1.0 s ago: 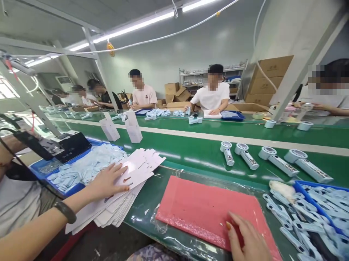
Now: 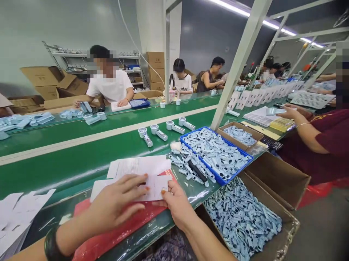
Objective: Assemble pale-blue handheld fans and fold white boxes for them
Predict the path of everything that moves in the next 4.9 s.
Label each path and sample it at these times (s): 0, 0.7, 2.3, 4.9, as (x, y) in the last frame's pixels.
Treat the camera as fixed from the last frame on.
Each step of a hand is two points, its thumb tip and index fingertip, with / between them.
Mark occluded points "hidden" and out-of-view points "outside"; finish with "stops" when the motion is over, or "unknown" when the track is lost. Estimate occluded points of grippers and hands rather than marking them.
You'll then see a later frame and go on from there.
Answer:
white folding box: (134, 178) (160, 195) (160, 151) (143, 109)
left hand: (136, 197)/(148, 187) (152, 218)/(161, 179) (146, 182)/(145, 157) unknown
right hand: (157, 189)/(156, 182) (165, 178)/(163, 177) (158, 195)/(183, 145) (139, 135)/(149, 129)

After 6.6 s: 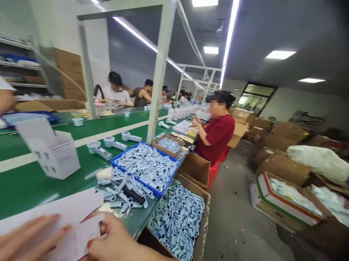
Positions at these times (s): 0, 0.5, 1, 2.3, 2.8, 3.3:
white folding box: (60, 225) (64, 234) (36, 224) (71, 226) outside outside

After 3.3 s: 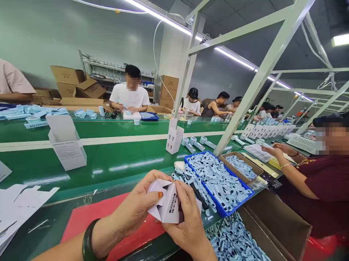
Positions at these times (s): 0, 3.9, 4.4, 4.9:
white folding box: (165, 202) (182, 134) stops

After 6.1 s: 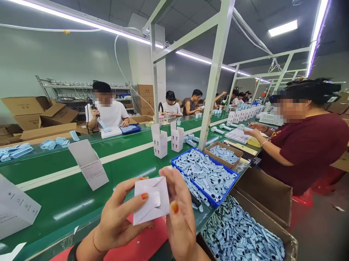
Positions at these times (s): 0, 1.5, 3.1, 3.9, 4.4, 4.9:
white folding box: (151, 199) (102, 218) (141, 151) (167, 139) stops
white folding box: hidden hidden outside outside (98, 226) (143, 196)
left hand: (148, 217)/(148, 198) (128, 193)/(137, 173) outside unknown
right hand: (173, 210)/(175, 173) (135, 249)/(156, 184) (145, 165)/(155, 160) (71, 257)/(77, 238) unknown

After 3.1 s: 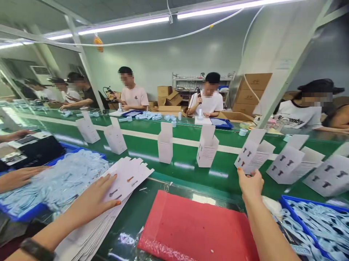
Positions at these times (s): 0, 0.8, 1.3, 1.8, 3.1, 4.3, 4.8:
white folding box: (254, 154) outside stops
white folding box: (121, 185) (164, 190) (202, 201) (255, 216) outside outside outside
right hand: (238, 168)/(251, 169) (182, 203)/(181, 190) unknown

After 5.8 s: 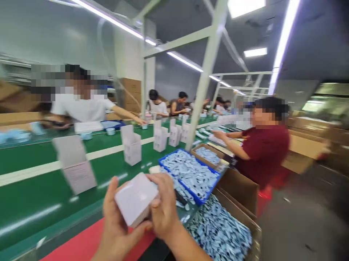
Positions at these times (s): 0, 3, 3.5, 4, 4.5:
white folding box: (137, 199) (145, 141) stops
white folding box: hidden hidden hidden (68, 231) (92, 248)

